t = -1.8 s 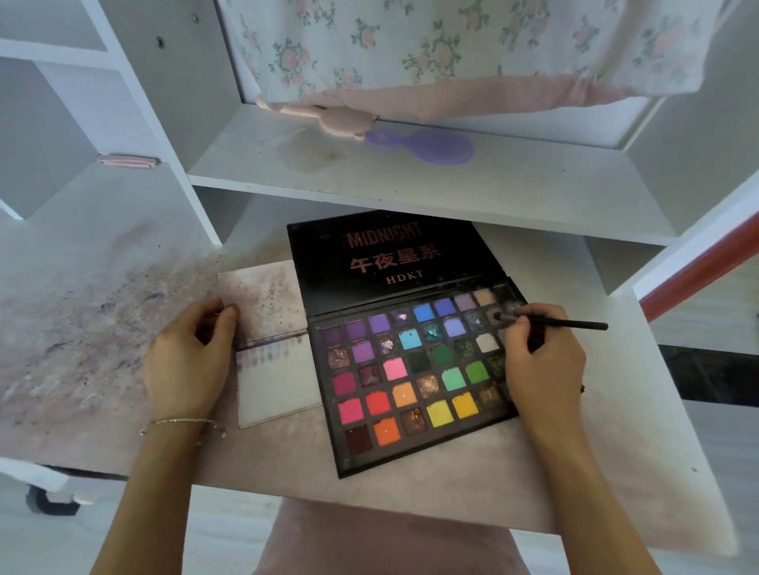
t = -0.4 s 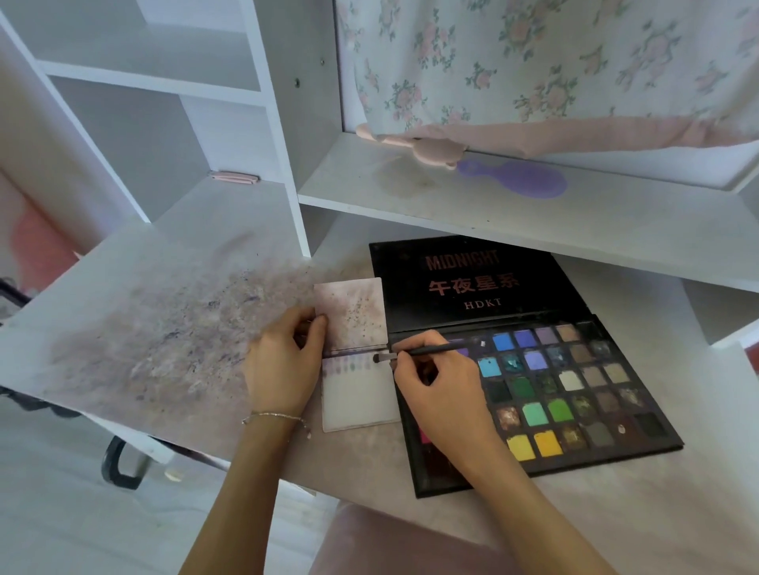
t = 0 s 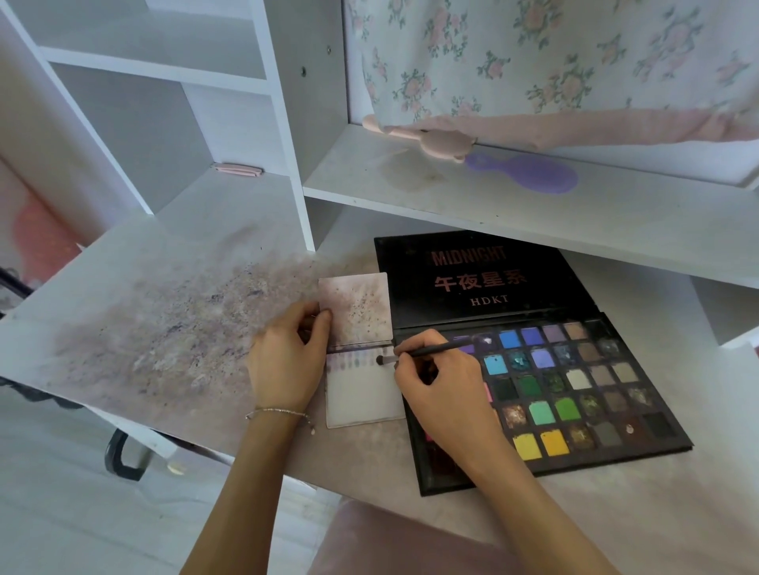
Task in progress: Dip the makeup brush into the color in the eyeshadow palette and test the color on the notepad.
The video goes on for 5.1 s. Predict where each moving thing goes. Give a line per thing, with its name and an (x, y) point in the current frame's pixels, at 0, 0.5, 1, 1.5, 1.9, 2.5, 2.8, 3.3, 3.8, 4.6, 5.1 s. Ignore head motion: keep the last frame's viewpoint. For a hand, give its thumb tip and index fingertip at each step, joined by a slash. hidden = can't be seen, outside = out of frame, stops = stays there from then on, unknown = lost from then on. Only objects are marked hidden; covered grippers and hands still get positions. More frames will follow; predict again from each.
black makeup brush: (425, 351) (424, 350) (426, 350) (603, 342) (694, 362) (681, 361) (684, 363) (464, 355) (435, 350) (431, 351) (540, 390)
right hand: (395, 353)/(393, 353) (396, 352)/(392, 351) (395, 351)/(392, 355) (552, 331)/(550, 327) (649, 347)/(644, 338) (640, 348)/(638, 341) (638, 349)/(635, 342) (432, 355)/(434, 359) (405, 350)/(406, 355) (404, 352)/(401, 353) (488, 375)/(483, 374)

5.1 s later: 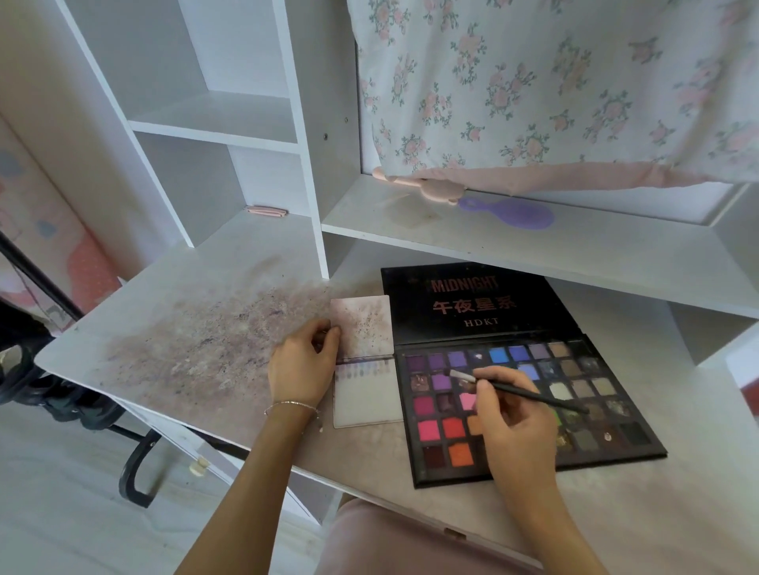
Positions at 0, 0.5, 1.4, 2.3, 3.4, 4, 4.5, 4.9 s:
black makeup brush: (516, 390) (485, 391) (482, 391) (379, 372) (375, 375) (374, 374) (457, 351) (524, 402)
left hand: (331, 325)/(331, 324) (335, 328)/(341, 332) (336, 326)/(338, 332) (335, 340)/(340, 339) stops
right hand: (474, 380)/(466, 374) (454, 388)/(447, 386) (452, 387)/(442, 397) (358, 374)/(354, 376) (353, 378)/(351, 384) (354, 379)/(351, 383) (427, 346)/(413, 335) (486, 389)/(475, 385)

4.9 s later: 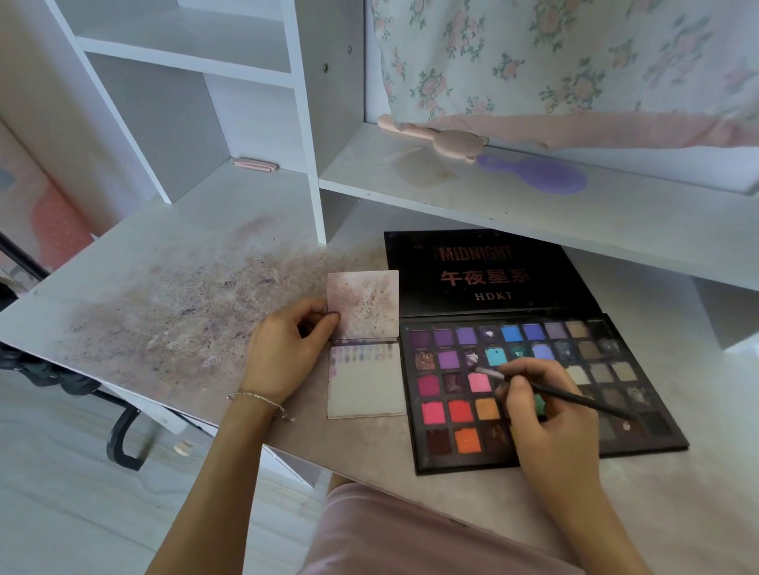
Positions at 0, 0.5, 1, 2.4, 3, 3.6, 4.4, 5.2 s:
black makeup brush: (553, 392) (518, 393) (525, 387) (391, 355) (391, 355) (391, 356) (580, 374) (548, 376)
right hand: (507, 375)/(497, 371) (475, 388)/(472, 392) (482, 383)/(477, 385) (366, 357)/(364, 359) (364, 357)/(361, 357) (365, 357)/(363, 361) (530, 367)/(525, 372) (508, 375)/(506, 384)

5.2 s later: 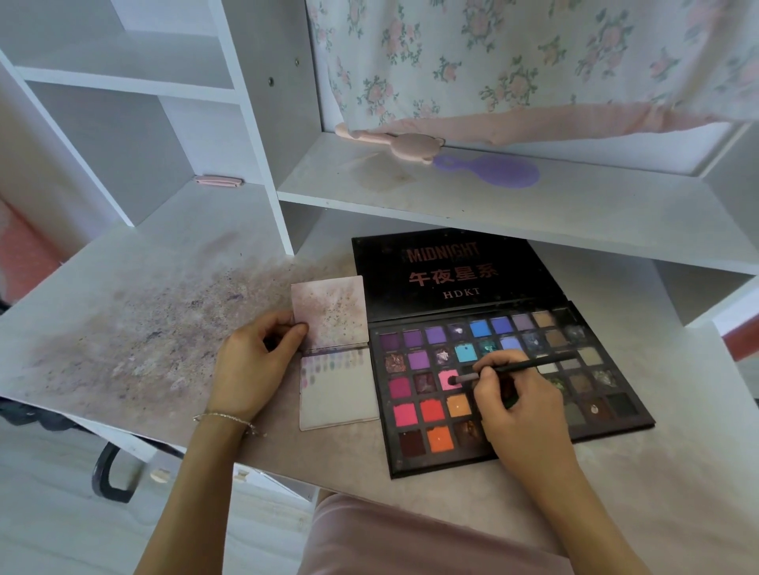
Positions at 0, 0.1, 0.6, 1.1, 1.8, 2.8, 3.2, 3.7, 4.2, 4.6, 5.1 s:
black makeup brush: (512, 368) (521, 368) (408, 353) (368, 352) (364, 357) (447, 339) (542, 342) (546, 358) (536, 359) (547, 357) (403, 353)
right hand: (476, 370)/(471, 379) (483, 369)/(478, 376) (377, 357)/(375, 356) (343, 353)/(340, 356) (338, 359)/(340, 364) (414, 334)/(400, 334) (506, 339)/(497, 342) (505, 359)/(501, 363) (499, 362)/(497, 370) (506, 359)/(502, 366) (377, 356)/(373, 364)

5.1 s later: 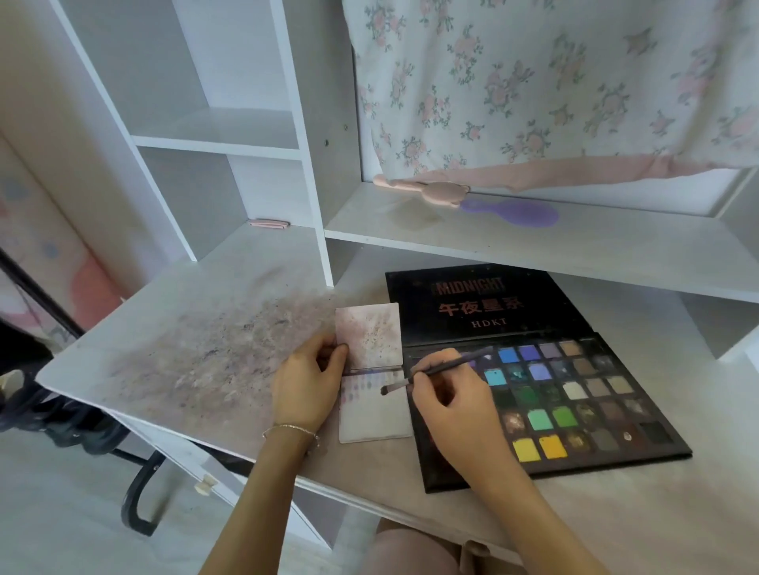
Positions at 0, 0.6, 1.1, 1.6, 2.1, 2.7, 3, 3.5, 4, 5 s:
black makeup brush: (435, 370) (409, 372) (406, 376) (405, 375) (436, 362) (588, 365) (599, 370) (592, 379) (606, 376) (416, 372)
right hand: (411, 373)/(408, 378) (385, 374)/(385, 375) (384, 377)/(386, 380) (383, 377)/(384, 379) (397, 366)/(391, 362) (548, 360)/(539, 356) (562, 369)/(553, 378) (554, 381)/(549, 385) (565, 376)/(559, 379) (394, 371)/(390, 375)

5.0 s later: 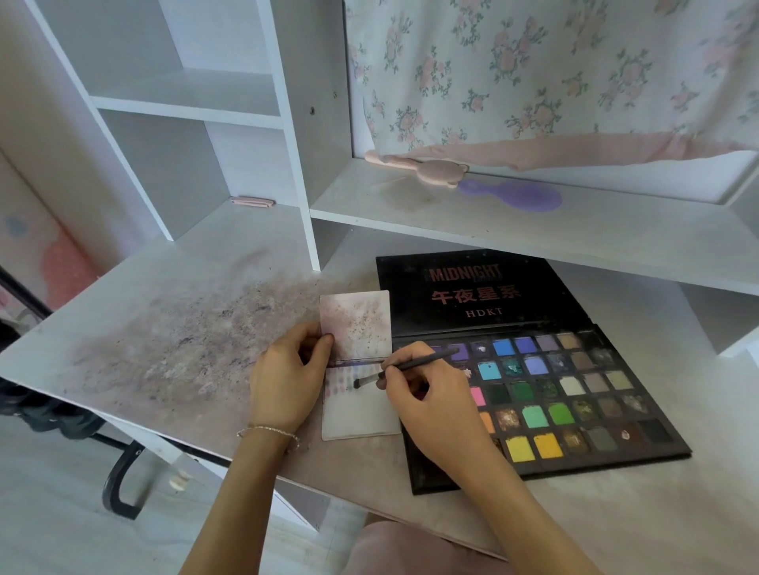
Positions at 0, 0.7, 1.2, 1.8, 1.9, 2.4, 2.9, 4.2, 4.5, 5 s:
black makeup brush: (407, 366) (406, 369) (407, 369) (569, 365) (600, 367) (632, 372) (616, 376) (416, 362) stops
right hand: (383, 364)/(379, 370) (382, 368)/(380, 375) (384, 368)/(379, 375) (522, 359)/(517, 353) (551, 357)/(546, 349) (588, 366)/(579, 376) (574, 372)/(568, 383) (390, 360)/(387, 369) (386, 365)/(383, 376) (386, 365)/(384, 376)

